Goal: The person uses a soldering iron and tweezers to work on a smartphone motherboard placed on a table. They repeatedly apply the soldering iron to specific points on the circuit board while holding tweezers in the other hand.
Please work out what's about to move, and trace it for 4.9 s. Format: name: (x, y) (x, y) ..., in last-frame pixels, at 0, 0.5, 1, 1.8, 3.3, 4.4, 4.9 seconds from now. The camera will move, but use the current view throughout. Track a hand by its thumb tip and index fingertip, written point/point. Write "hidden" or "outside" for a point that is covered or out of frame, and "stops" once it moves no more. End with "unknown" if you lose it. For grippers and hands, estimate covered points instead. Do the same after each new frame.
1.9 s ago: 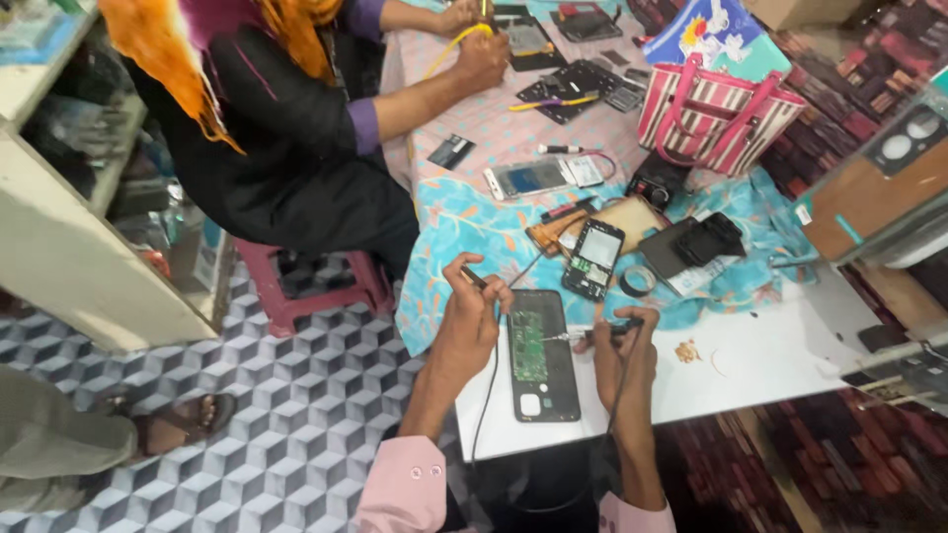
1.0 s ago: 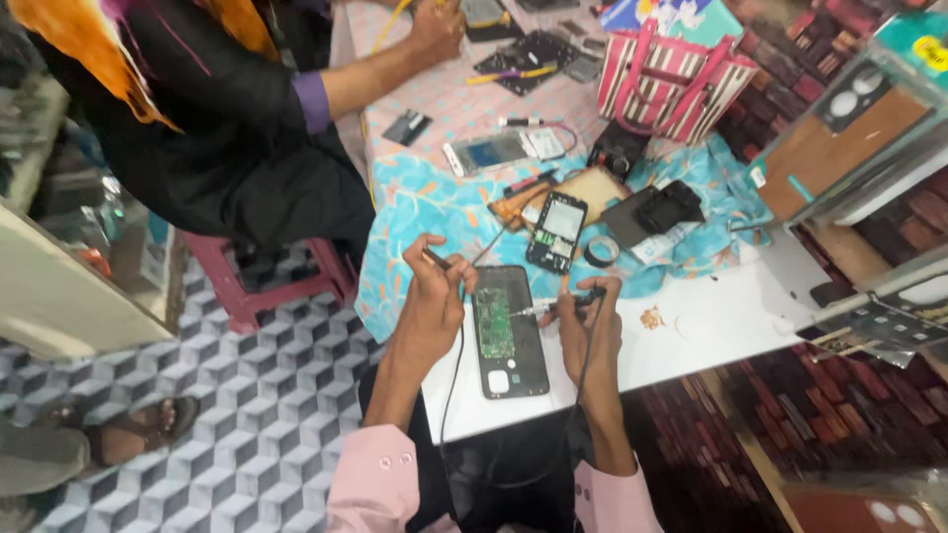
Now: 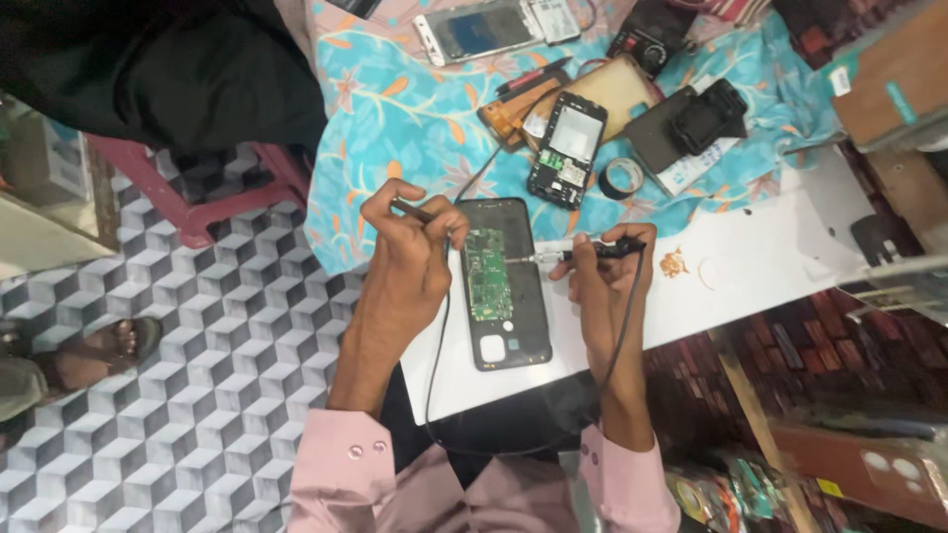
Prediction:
metal tweezers: (428, 221) (425, 226) (431, 206) (427, 225) (420, 233) stops
left hand: (438, 220)/(420, 203) (433, 221)/(416, 201) (440, 200)/(419, 184) (443, 211)/(421, 192) (430, 222)/(406, 200) stops

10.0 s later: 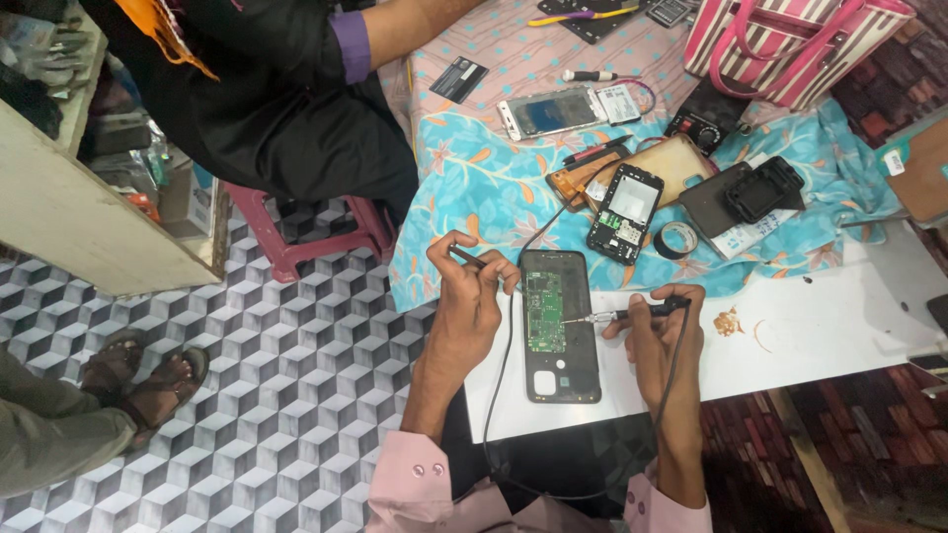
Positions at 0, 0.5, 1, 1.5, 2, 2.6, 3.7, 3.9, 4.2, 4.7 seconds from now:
black corded soldering iron: (625, 314) (630, 312) (630, 310) (627, 314) (632, 319) (629, 310) (628, 316) (630, 317) (625, 324) (605, 314)
left hand: (492, 260)/(478, 247) (493, 258)/(477, 249) (492, 259)/(478, 247) (495, 266)/(480, 253) (492, 269)/(479, 256) (496, 266)/(477, 256) (499, 269)/(476, 270) stops
right hand: (639, 297)/(652, 297) (641, 296)/(653, 295) (635, 290)/(651, 292) (636, 292)/(652, 293) (641, 297)/(659, 298) (638, 294)/(657, 297) (635, 302)/(662, 292) (637, 301)/(665, 294) (632, 308)/(676, 279) (588, 294)/(612, 270)

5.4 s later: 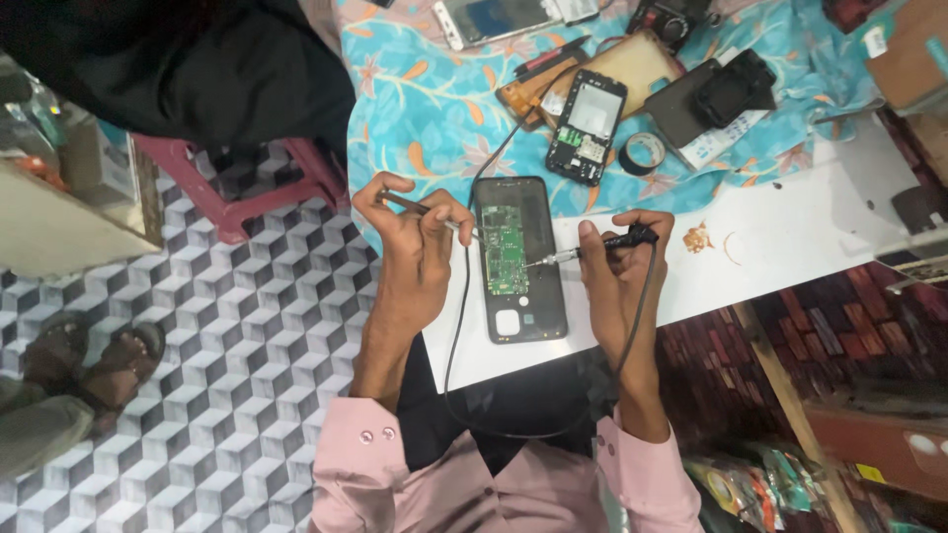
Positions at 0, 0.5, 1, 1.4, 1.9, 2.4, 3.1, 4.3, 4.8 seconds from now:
metal tweezers: (430, 215) (434, 224) (431, 232) (445, 222) (439, 235) (431, 235) (426, 233) (427, 240) (425, 231)
left hand: (438, 202)/(419, 195) (435, 210)/(421, 195) (442, 222)/(421, 204) (452, 216)/(433, 202) (446, 222)/(428, 221) (439, 222)/(421, 219) (428, 220)/(408, 207) (440, 233)/(419, 219) (431, 222)/(423, 211)

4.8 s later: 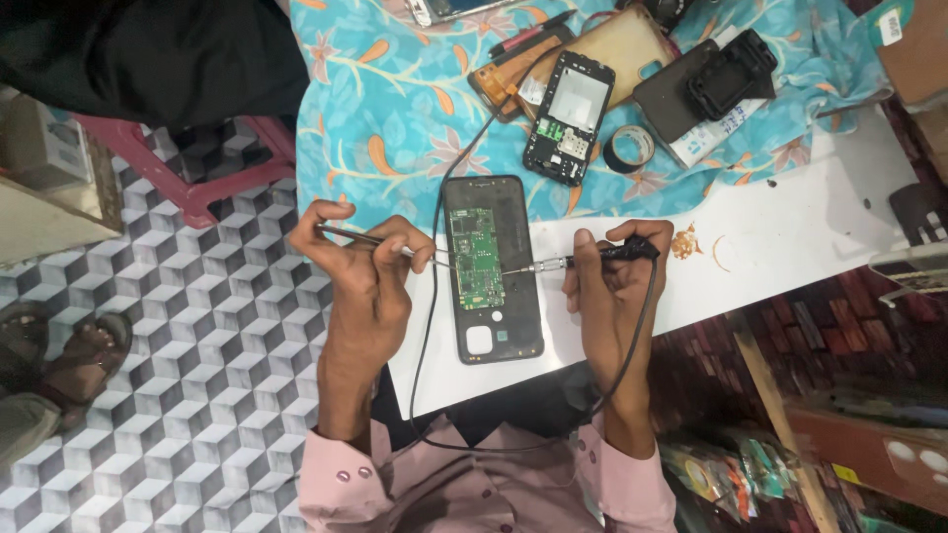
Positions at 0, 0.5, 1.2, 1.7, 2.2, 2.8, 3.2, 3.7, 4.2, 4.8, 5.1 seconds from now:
metal tweezers: (385, 244) (384, 243) (388, 245) (383, 244) (386, 240) (406, 233) (396, 240) (383, 250) (368, 260) (367, 270) (120, 417)
left hand: (392, 234)/(383, 221) (394, 230)/(372, 216) (394, 230)/(368, 225) (391, 233)/(380, 229) (394, 227)/(370, 228) (422, 231)/(399, 224) (517, 283)/(548, 256) (501, 288)/(507, 270) (358, 246)/(351, 217) (358, 261)/(340, 227) (7, 458)/outside

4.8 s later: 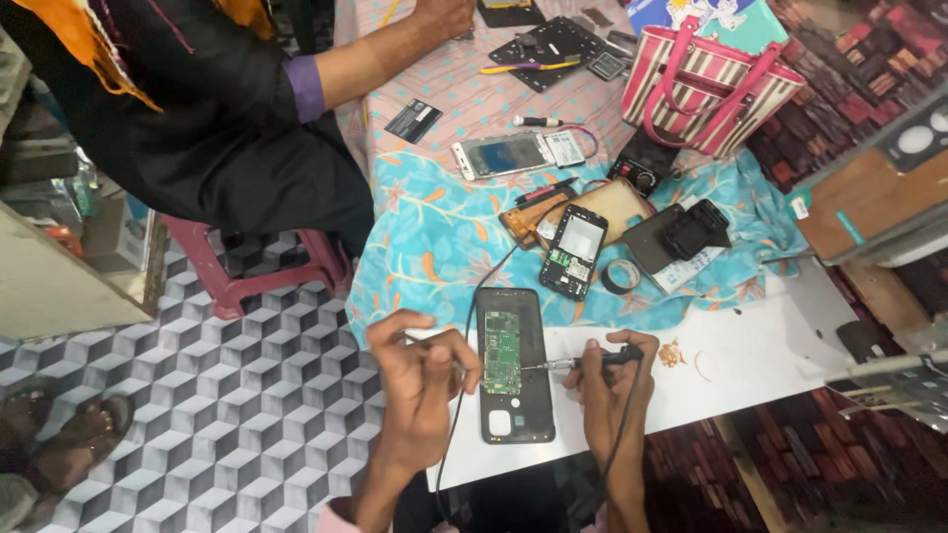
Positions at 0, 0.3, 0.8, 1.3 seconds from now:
metal tweezers: (438, 352) (301, 424) (354, 401) (247, 448)
left hand: (435, 345)/(423, 321) (237, 440)/(206, 399) (276, 370)/(287, 337) (160, 417)/(180, 399)

